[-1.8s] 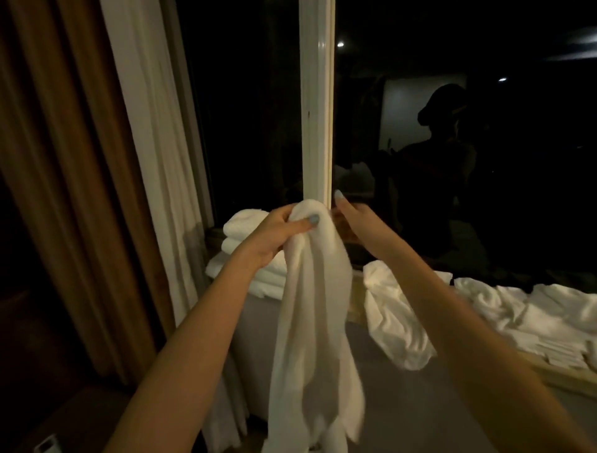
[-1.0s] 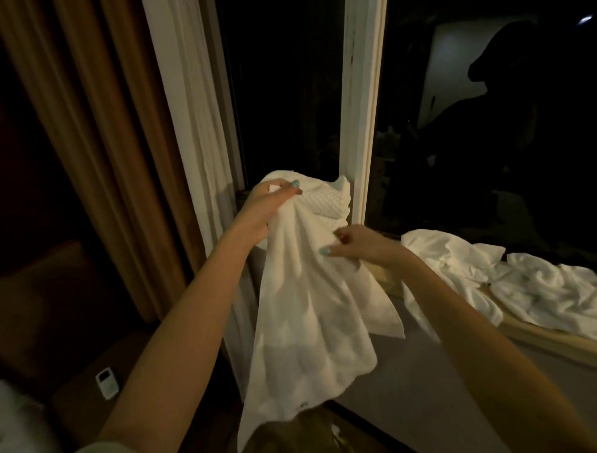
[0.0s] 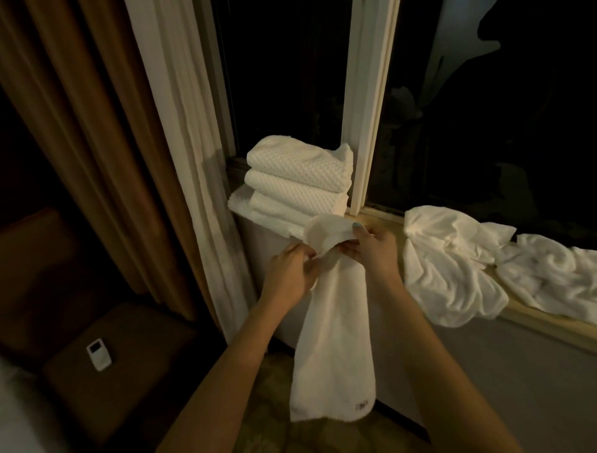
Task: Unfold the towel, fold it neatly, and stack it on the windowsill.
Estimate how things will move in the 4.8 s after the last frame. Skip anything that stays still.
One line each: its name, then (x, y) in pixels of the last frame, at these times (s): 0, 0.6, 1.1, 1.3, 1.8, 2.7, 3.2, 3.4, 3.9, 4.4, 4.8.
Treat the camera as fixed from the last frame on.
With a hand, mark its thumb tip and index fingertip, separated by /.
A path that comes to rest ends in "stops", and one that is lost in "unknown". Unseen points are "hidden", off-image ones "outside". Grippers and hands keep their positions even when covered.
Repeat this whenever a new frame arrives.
white hand towel: (336, 327) (341, 290) (328, 296) (347, 300) (373, 304) (357, 307) (366, 296) (370, 293) (395, 310) (409, 326) (370, 327)
left hand: (320, 258)/(312, 258) (323, 212)/(317, 215) (293, 223)/(278, 225) (293, 245)/(291, 240) (342, 210)/(340, 200) (334, 263)/(330, 259) (347, 255)/(351, 261) (353, 269)/(359, 273) (348, 338)/(347, 335) (341, 332)/(339, 326) (332, 277)/(317, 275)
right hand: (355, 227)/(351, 230) (384, 245)/(396, 250) (381, 224)/(386, 227) (395, 219)/(402, 221) (440, 224)/(447, 218) (336, 213)/(336, 219) (357, 197)/(355, 202) (368, 190)/(365, 196) (428, 194)/(428, 198) (474, 238)/(474, 245) (454, 297)/(450, 294)

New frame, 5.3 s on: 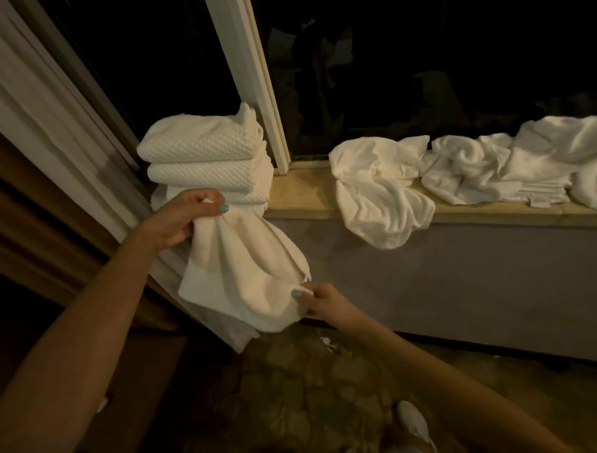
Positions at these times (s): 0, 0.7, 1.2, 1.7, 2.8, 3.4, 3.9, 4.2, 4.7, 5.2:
white hand towel: (244, 271) (238, 284) (251, 276) (265, 296) (298, 312) (312, 307) (317, 318) (322, 313) (310, 276) (314, 293)
left hand: (229, 206)/(225, 205) (222, 220)/(194, 220) (238, 209)/(210, 210) (236, 234)/(205, 235) (291, 268)/(287, 255) (291, 267)/(307, 263) (320, 256)/(325, 263) (314, 259)/(317, 256) (306, 222)/(298, 222) (292, 233)/(289, 232)
right hand: (294, 292)/(296, 308) (275, 278)/(271, 268) (293, 258)/(283, 255) (300, 259)/(305, 280) (313, 267)/(310, 273) (327, 268)/(316, 263) (325, 274)/(318, 268) (332, 268)/(324, 265) (336, 239)/(327, 240) (313, 241)/(308, 249)

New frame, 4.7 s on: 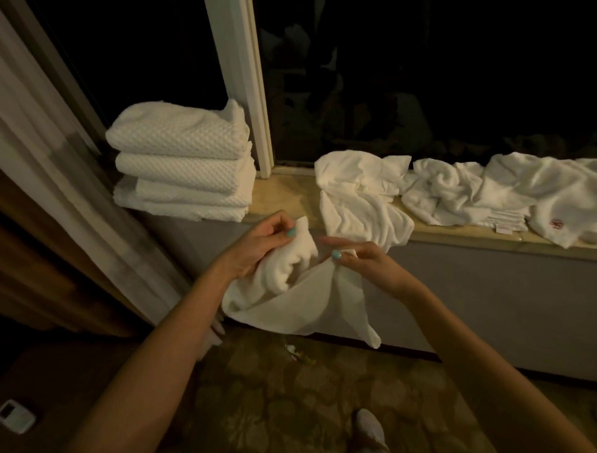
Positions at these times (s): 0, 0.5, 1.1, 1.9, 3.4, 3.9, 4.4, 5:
white hand towel: (298, 291) (304, 310) (299, 316) (312, 321) (322, 308) (309, 302) (321, 297) (301, 305)
left hand: (297, 234)/(290, 234) (283, 245)/(281, 244) (272, 255)/(264, 252) (278, 263)/(272, 261) (236, 235)/(235, 229) (216, 245)/(207, 236) (277, 218)/(268, 206) (291, 222)/(289, 220)
right hand: (328, 254)/(317, 254) (307, 256)/(300, 263) (318, 263)/(307, 275) (316, 263)/(314, 269) (367, 254)/(377, 269) (426, 232)/(422, 237) (367, 237)/(360, 235) (308, 227)/(307, 225)

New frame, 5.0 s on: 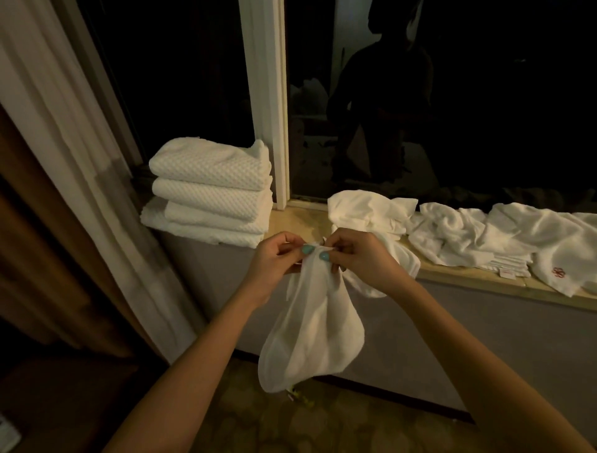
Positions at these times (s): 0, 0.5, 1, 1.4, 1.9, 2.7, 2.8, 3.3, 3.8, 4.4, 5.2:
white hand towel: (312, 327) (302, 320) (291, 324) (289, 328) (283, 326) (268, 296) (261, 291) (268, 280) (271, 281) (285, 279) (284, 287)
left hand: (308, 248)/(307, 246) (299, 253)/(303, 251) (288, 248)/(294, 246) (287, 257)/(293, 252) (281, 254)/(288, 249) (244, 231)/(246, 218) (241, 226)/(242, 213) (230, 215)/(232, 199) (240, 219)/(243, 199) (229, 227)/(231, 219) (227, 176)/(229, 167)
right hand: (324, 254)/(323, 252) (313, 259)/(309, 255) (298, 260)/(297, 249) (292, 268)/(291, 259) (289, 263)/(290, 260) (319, 289)/(314, 273) (320, 296)/(314, 284) (317, 290)/(316, 285) (312, 316)/(304, 304) (329, 245)/(334, 251) (334, 177)/(352, 184)

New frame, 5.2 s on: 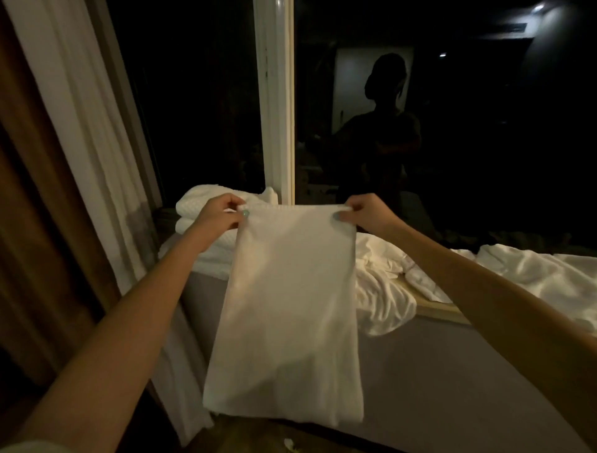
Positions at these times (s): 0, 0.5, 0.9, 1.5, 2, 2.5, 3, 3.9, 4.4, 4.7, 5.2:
white hand towel: (291, 313) (296, 239) (287, 266) (250, 152) (234, 135) (225, 104) (223, 189) (240, 200) (237, 203) (237, 200) (241, 196)
left hand: (245, 215)/(247, 208) (240, 197)/(249, 188) (228, 164)/(232, 156) (189, 61)/(189, 53) (175, 23)/(174, 19) (167, 54)/(164, 48) (170, 149)/(174, 151) (208, 172)/(209, 161) (205, 176)/(204, 169) (211, 180)/(215, 175) (232, 169)/(237, 163)
right hand: (334, 217)/(349, 223) (337, 210)/(335, 211) (328, 169)/(324, 163) (291, 70)/(292, 81) (269, 42)/(268, 43) (260, 59)/(260, 58) (257, 164)/(255, 164) (255, 175)/(258, 173) (248, 180)/(260, 181) (250, 180)/(260, 189) (270, 181)/(287, 177)

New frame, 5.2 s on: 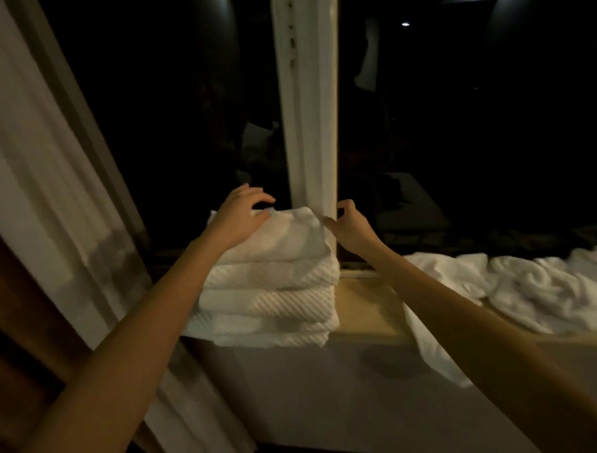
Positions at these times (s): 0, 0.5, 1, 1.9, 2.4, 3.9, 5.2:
white hand towel: (275, 237) (253, 234) stops
white hand towel: (448, 304) (448, 304) (455, 312) (564, 346) outside outside outside
left hand: (269, 209)/(272, 198) (418, 270)/(413, 257) (427, 316)/(425, 308) (491, 233)/(500, 219) (512, 452)/outside outside outside
right hand: (322, 216)/(338, 205) (471, 290)/(476, 284) (473, 314)/(481, 318) (527, 195)/(522, 209) (573, 452)/outside outside/(448, 422) outside

